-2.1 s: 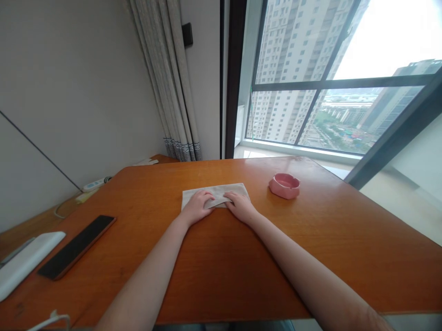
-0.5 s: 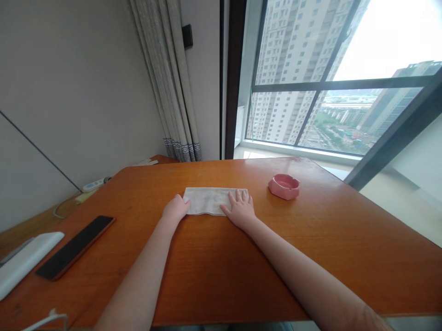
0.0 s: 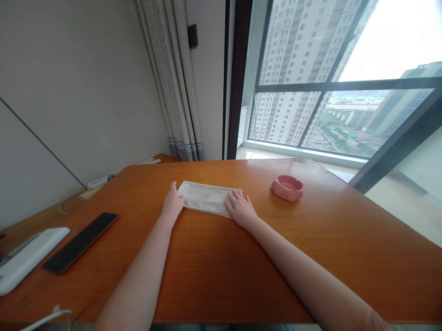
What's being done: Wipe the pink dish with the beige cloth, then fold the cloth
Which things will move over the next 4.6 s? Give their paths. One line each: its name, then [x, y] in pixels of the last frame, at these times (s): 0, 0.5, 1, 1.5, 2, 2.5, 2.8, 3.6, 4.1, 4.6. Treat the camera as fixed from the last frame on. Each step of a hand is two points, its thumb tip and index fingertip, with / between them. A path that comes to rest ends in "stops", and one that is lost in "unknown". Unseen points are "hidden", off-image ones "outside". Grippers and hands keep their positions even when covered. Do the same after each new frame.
beige cloth: [209, 199] [218, 199] [218, 201] [219, 203] [222, 210] [224, 210] [222, 208] [319, 227] stops
left hand: [182, 196]/[176, 182] [221, 206]/[227, 203] [228, 214]/[235, 209] [212, 198]/[212, 192] [216, 201]/[216, 194] [222, 209]/[221, 197] [212, 202]/[213, 193] [211, 203]/[210, 194] [219, 209]/[224, 204] [217, 211]/[224, 207]
right hand: [225, 203]/[229, 194] [227, 202]/[225, 195] [236, 198]/[233, 193] [227, 199]/[227, 188] [235, 196]/[230, 193] [228, 195]/[226, 186] [217, 213]/[217, 198] [299, 216]/[302, 217] [222, 204]/[218, 191] [217, 206]/[209, 200]

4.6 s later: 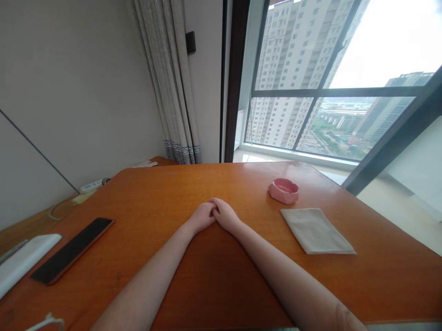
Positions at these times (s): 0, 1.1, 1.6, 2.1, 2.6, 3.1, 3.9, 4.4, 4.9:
beige cloth: [316, 231] [316, 231] [316, 231] [316, 231] [316, 231] [316, 231] [231, 227] [125, 238] [125, 239]
pink dish: [283, 191] [283, 191] [283, 189] [221, 200] [160, 192] [148, 196] stops
left hand: [216, 215]/[222, 211] [217, 215]/[221, 214] [221, 212]/[220, 215] [224, 218]/[224, 208] [170, 201]/[165, 198] [159, 204]/[153, 198] [227, 245]/[231, 228] [134, 245]/[129, 231] [203, 211]/[203, 209]
right hand: [215, 210]/[207, 204] [218, 209]/[211, 199] [276, 195]/[279, 195] [222, 213]/[222, 210] [227, 208]/[223, 202] [230, 208]/[227, 204] [239, 220]/[236, 222] [226, 208]/[228, 200] [231, 199]/[227, 192]

